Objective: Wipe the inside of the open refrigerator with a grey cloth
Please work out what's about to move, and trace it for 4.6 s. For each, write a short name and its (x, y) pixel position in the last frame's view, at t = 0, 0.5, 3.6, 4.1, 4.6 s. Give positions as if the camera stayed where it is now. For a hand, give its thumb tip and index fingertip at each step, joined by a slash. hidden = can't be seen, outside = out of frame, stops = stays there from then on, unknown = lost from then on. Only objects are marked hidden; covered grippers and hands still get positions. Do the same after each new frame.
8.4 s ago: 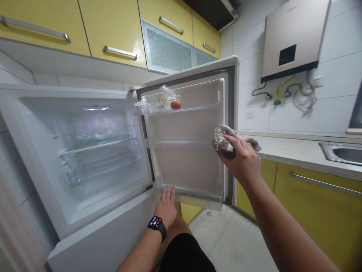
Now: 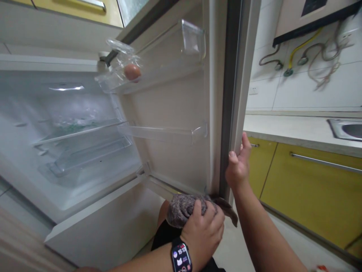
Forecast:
grey patterned cloth: (191, 209) (197, 212) (194, 192) (175, 184) (159, 178)
left hand: (223, 228)/(221, 215) (220, 241)/(223, 228) (200, 190)/(193, 190) unknown

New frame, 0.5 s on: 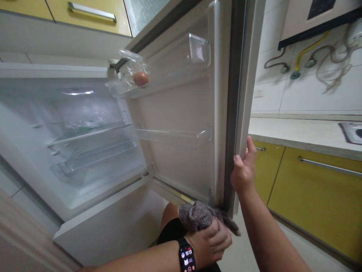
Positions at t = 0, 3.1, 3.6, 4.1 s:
grey patterned cloth: (201, 216) (199, 196) (178, 187) (163, 180)
left hand: (225, 248)/(228, 234) (204, 194)/(197, 193) unknown

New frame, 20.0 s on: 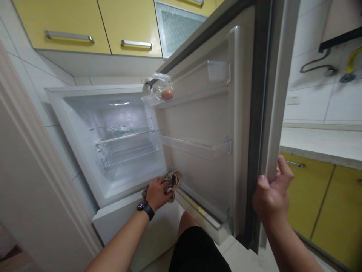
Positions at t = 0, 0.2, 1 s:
grey patterned cloth: (171, 183) (163, 181) (197, 192)
left hand: (171, 192)/(172, 186) (164, 176)/(165, 174) (191, 200)/(194, 195)

